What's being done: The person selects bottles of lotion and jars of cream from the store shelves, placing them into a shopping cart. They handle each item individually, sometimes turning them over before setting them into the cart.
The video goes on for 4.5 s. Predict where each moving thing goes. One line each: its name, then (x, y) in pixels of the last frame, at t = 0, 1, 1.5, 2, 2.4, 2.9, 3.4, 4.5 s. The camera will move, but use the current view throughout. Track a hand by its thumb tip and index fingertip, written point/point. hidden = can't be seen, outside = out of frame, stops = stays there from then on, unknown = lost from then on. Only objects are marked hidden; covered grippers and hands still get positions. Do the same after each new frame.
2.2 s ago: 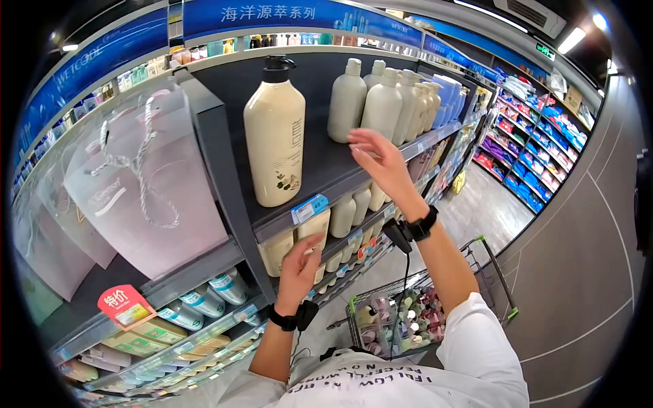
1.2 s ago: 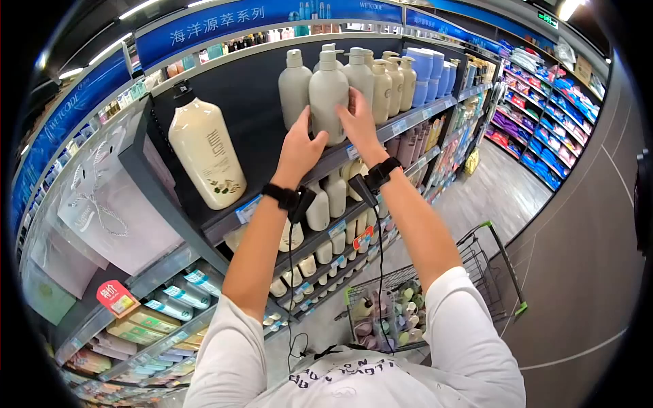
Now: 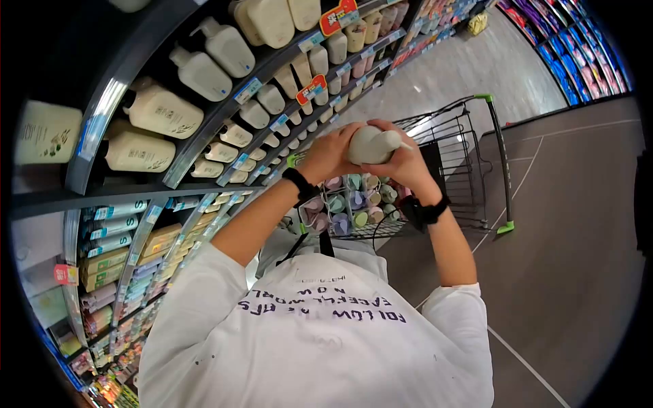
grey pump bottle: (371, 145) hidden hidden (348, 159) stops
wire shopping cart with green corners: (403, 178) (403, 178) (403, 178) (403, 178) (403, 178) (403, 178) (390, 182) (399, 172)
left hand: (367, 165)/(362, 124) (356, 154)/(351, 155) (324, 177)/(326, 181) (308, 181)/(306, 181) (322, 171)/(315, 170) (317, 173)/(311, 173) (307, 201)/(306, 191) (323, 249)/(317, 243)
right hand: (366, 164)/(371, 123) (350, 165)/(348, 151) (354, 162)/(351, 155) (353, 164)/(352, 154) (351, 163)/(352, 154) (350, 163)/(351, 154) (429, 225)/(428, 220) (460, 211)/(457, 215)

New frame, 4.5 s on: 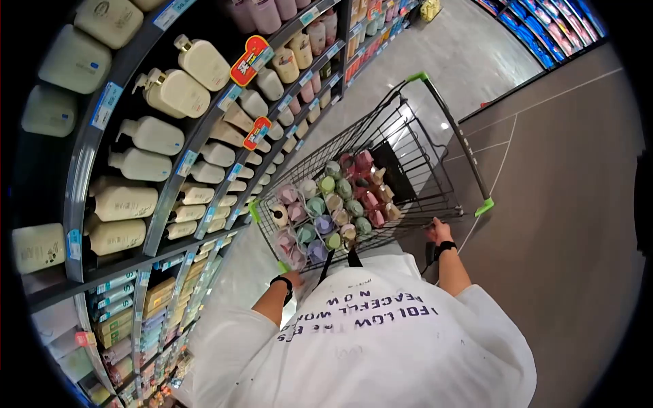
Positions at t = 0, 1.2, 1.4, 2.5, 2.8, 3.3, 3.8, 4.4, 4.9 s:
grey pump bottle: (308, 189) (287, 178) (286, 176) (402, 170) (406, 164) stops
grey pump bottle: hidden hidden hidden hidden hidden (63, 59) (63, 59) hidden (149, 151)
wire shopping cart with green corners: (362, 189) (341, 165) (338, 161) (347, 166) stops
left hand: (302, 279)/(298, 274) (312, 272)/(301, 259) (306, 246)/(300, 240) (388, 169)/(388, 177) (391, 169)/(390, 175) (284, 204)/(289, 204) (77, 156)/(70, 141) (71, 71)/(52, 88) (202, 174)/(145, 145)
right hand: (432, 215)/(431, 219) (290, 173)/(289, 170) (296, 176)/(294, 168) (419, 158)/(418, 149) (425, 153)/(424, 147) (410, 150)/(413, 146) (150, 64)/(140, 54) (84, 78)/(82, 40) (222, 147)/(165, 90)

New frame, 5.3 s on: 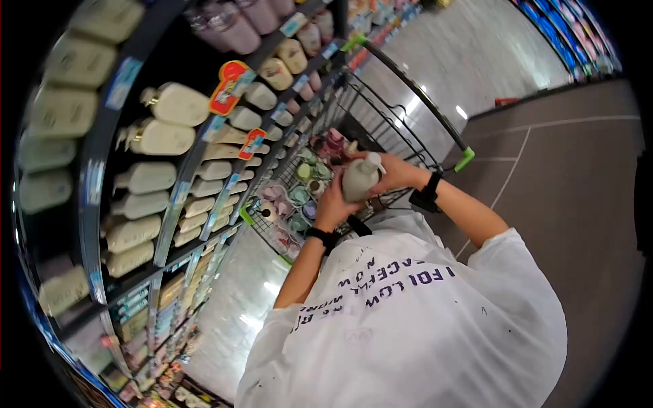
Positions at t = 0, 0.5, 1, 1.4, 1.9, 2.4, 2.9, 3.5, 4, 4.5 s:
grey pump bottle: (360, 178) (380, 160) stops
beige pump bottle: (63, 112) (63, 112) (63, 112) (63, 112) (63, 112) (63, 112) (53, 112) (235, 196) (364, 145) (367, 142)
left hand: (363, 199)/(341, 167) (375, 171)/(368, 156) (376, 167)/(367, 154) (376, 165)/(374, 161) (283, 225)/(280, 225) (214, 227)/(206, 219) (58, 115)/(48, 118) (264, 225)/(219, 175) (365, 156)/(355, 130) (365, 155)/(354, 140)
right hand: (373, 192)/(354, 158) (388, 163)/(378, 142) (403, 158)/(391, 145) (427, 185)/(421, 178) (469, 199)/(470, 188) (402, 105)/(399, 78) (66, 127)/(56, 96) (261, 222)/(206, 164) (372, 142)/(367, 129) (381, 140)/(375, 130)

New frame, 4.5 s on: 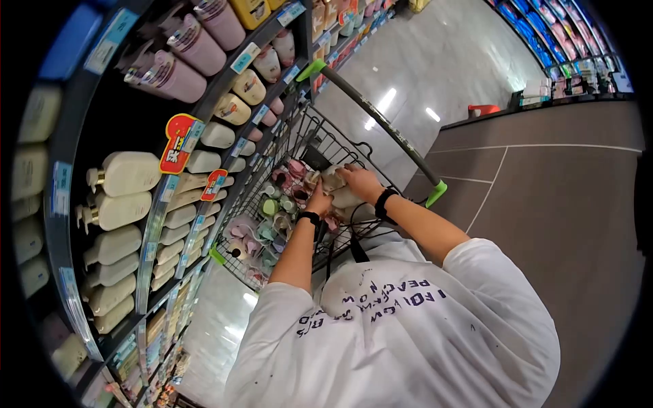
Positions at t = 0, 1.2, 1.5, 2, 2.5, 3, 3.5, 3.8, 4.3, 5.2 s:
beige pump bottle: hidden hidden (43, 179) (319, 169) (322, 164) (319, 159) (312, 147) stops

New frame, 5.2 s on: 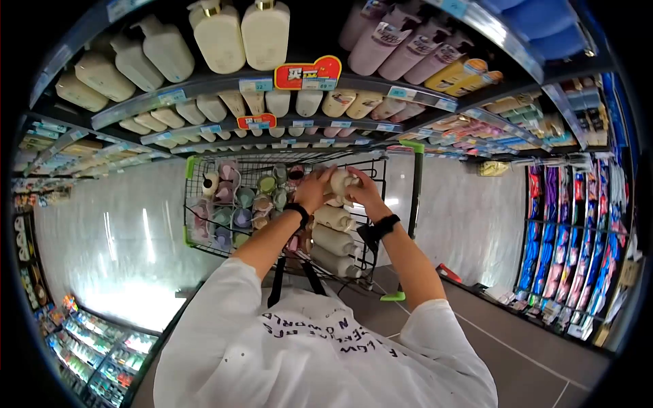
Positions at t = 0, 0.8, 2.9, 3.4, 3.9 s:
beige pump bottle: (341, 185) (333, 189) (383, 184) stops
wire shopping cart with green corners: (296, 214) (296, 214) (328, 203) (354, 201) (353, 209)
left hand: (332, 192)/(334, 163) (327, 183)/(326, 178) (224, 226)/(225, 227) (226, 37)/(239, 7) unknown
right hand: (345, 186)/(346, 167) (346, 189)/(345, 181) (437, 266)/(438, 266) (451, 245)/(457, 240) unknown

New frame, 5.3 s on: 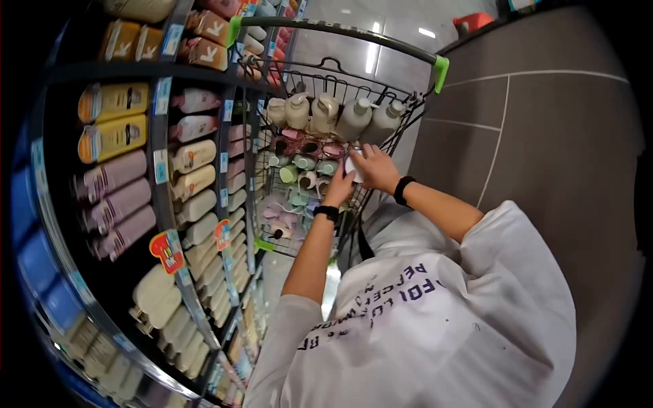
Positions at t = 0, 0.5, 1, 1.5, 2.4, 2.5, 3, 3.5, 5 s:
blue jar with white lid: (353, 166) (364, 152) stops
blue jar with white lid: (64, 307) (64, 307) (64, 307) (64, 307) hidden outside (302, 226) (326, 148) (298, 221)
left hand: (353, 171)/(346, 155) (358, 167)/(355, 151) (344, 175)/(344, 163) (184, 293)/(179, 282) unknown
right hand: (366, 178)/(352, 149) (367, 167)/(355, 146) (361, 169)/(352, 150) (195, 248)/(183, 241) unknown

